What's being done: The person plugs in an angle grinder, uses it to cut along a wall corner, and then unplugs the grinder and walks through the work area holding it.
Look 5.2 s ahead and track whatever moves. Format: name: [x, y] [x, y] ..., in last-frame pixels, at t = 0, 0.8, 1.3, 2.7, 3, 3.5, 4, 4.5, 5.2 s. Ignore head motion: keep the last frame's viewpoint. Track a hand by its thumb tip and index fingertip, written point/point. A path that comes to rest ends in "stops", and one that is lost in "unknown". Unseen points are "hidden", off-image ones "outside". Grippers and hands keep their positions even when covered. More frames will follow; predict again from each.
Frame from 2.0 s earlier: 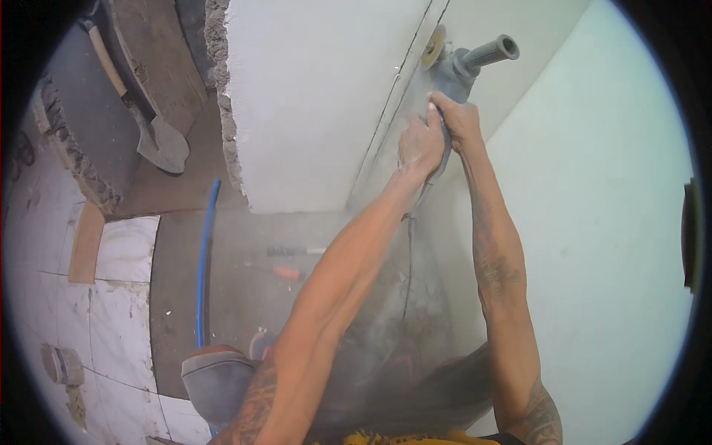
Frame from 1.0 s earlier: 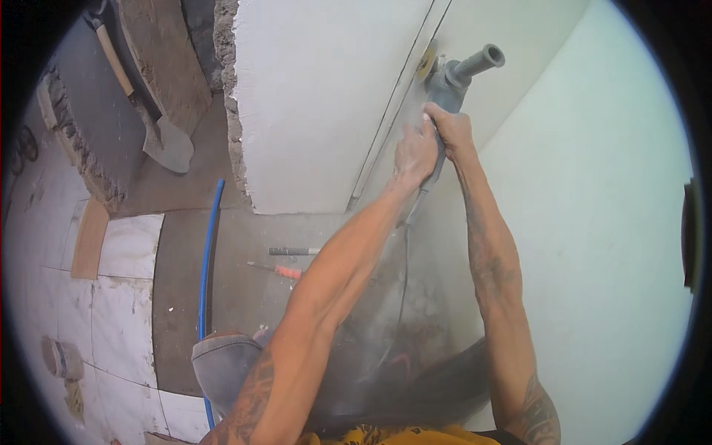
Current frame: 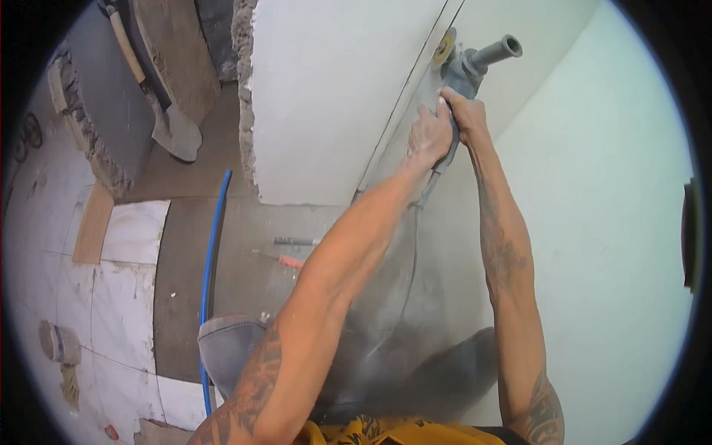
grey corded angle grinder: [461, 80] [427, 135] [410, 170] [420, 191] [419, 216] [409, 228] [392, 216] [398, 182] [399, 182]
left hand: [446, 100]/[427, 110] [413, 157]/[401, 164] [398, 192]/[387, 200] [412, 221]/[403, 225] [414, 239]/[405, 238] [406, 252]/[394, 248] [391, 250]/[378, 251] [386, 205]/[385, 219] [388, 205]/[388, 217]
right hand: [445, 93]/[448, 104] [413, 147]/[416, 155] [398, 186]/[401, 194] [412, 198]/[408, 204] [436, 221]/[410, 217] [431, 228]/[401, 226] [382, 223]/[383, 227] [386, 191]/[389, 193] [387, 192]/[391, 192]

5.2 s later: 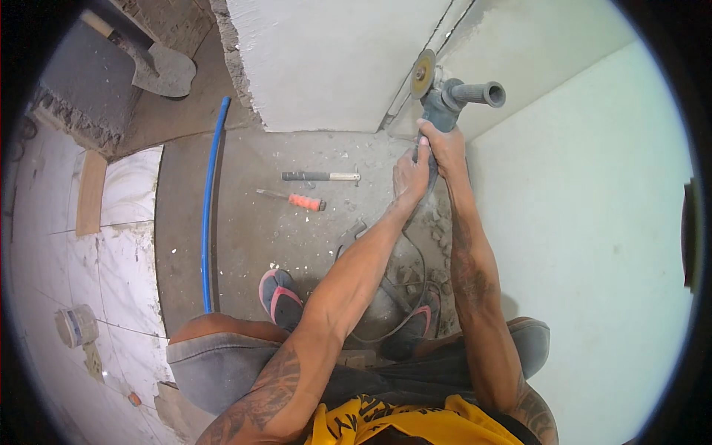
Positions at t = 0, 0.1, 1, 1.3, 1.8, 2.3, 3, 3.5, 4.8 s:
grey corded angle grinder: [441, 111] [440, 109] [444, 94] [429, 111] [422, 123] [412, 124] [409, 134] [416, 131] [513, 19]
left hand: [426, 139]/[424, 153] [426, 137]/[424, 150] [431, 124]/[428, 136] [416, 140]/[411, 156] [408, 148]/[405, 163] [399, 151]/[389, 170] [396, 162]/[389, 168] [404, 159]/[398, 170] [494, 52]/[479, 81]
right hand: [425, 122]/[429, 123] [425, 120]/[429, 121] [428, 107]/[432, 110] [417, 122]/[419, 122] [408, 134]/[409, 136] [398, 133]/[401, 133] [396, 145]/[399, 145] [405, 146]/[410, 148] [495, 27]/[496, 32]

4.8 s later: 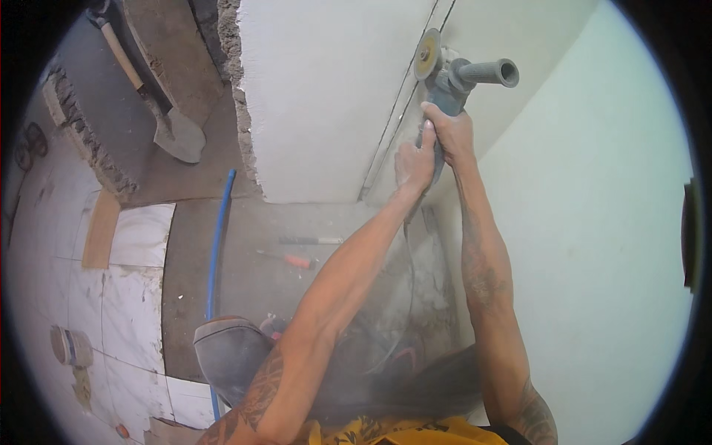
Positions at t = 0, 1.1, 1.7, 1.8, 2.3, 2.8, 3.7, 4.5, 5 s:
grey corded angle grinder: [445, 93] [443, 92] [433, 116] [432, 111] [424, 127] [418, 140] [398, 174] [483, 79] [477, 36]
left hand: [431, 125]/[428, 149] [431, 121]/[424, 141] [421, 141]/[417, 163] [420, 138]/[416, 161] [413, 154]/[408, 175] [407, 167]/[404, 184] [386, 197]/[384, 206] [467, 107]/[455, 131] [465, 61]/[458, 95]
right hand: [430, 105]/[434, 108] [428, 104]/[431, 110] [417, 125]/[420, 130] [416, 121]/[420, 126] [409, 138]/[412, 141] [404, 151]/[409, 153] [386, 185]/[391, 186] [465, 85]/[466, 91] [459, 43]/[461, 52]

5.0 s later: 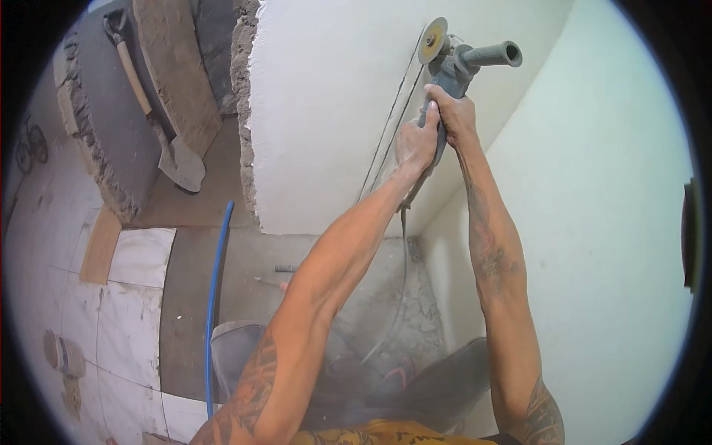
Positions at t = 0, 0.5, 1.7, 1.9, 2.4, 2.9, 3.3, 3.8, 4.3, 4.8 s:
grey corded angle grinder: [448, 80] [448, 80] [439, 86] [435, 92] [429, 103] [424, 113] [415, 126] [405, 154] [388, 211] [427, 251]
left hand: [437, 104]/[433, 134] [435, 105]/[432, 134] [428, 110]/[423, 136] [424, 117]/[418, 143] [418, 128]/[412, 151] [412, 138]/[404, 157] [401, 152]/[393, 162] [394, 179]/[389, 185] [375, 234]/[369, 240] [429, 294]/[408, 294]
right hand: [433, 88]/[435, 96] [430, 90]/[432, 98] [424, 95]/[426, 101] [420, 102]/[422, 108] [413, 113]/[417, 117] [409, 121]/[415, 123] [399, 136]/[404, 136] [393, 164]/[398, 162] [377, 220]/[385, 219] [419, 251]/[417, 263]

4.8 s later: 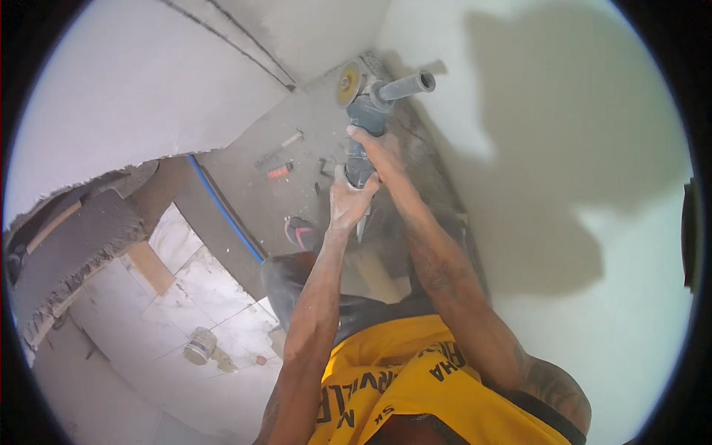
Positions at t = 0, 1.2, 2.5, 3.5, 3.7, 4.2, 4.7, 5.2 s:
grey corded angle grinder: [366, 120] [441, 243] [489, 367] outside outside outside outside outside
left hand: [379, 175]/[362, 172] [387, 282]/[376, 260] [424, 375]/[426, 373] [525, 362]/[525, 356] [507, 387]/[507, 383] [496, 426]/[497, 424] outside outside
right hand: [355, 129]/[362, 132] [447, 251]/[431, 253] [497, 366]/[492, 359] outside outside outside outside outside

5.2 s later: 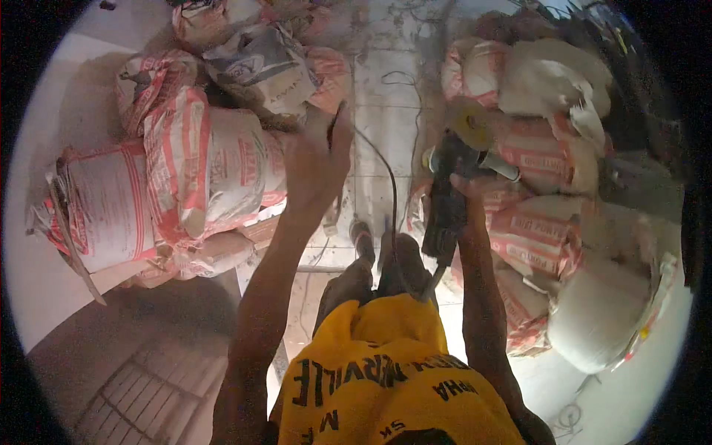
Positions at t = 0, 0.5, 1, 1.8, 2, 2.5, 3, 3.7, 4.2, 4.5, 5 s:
grey corded angle grinder: [451, 184] [436, 43] outside hidden hidden outside outside outside outside outside outside
orange and white extension socket: hidden hidden hidden hidden [386, 39] [381, 1] outside outside outside outside outside
left hand: [349, 118]/[343, 130] outside [363, 50]/[358, 56] [422, 32]/[414, 39] [380, 35]/[375, 39] [330, 32]/[327, 37] outside outside outside unknown
right hand: [457, 179]/[441, 181] [444, 33]/[422, 35] outside unknown

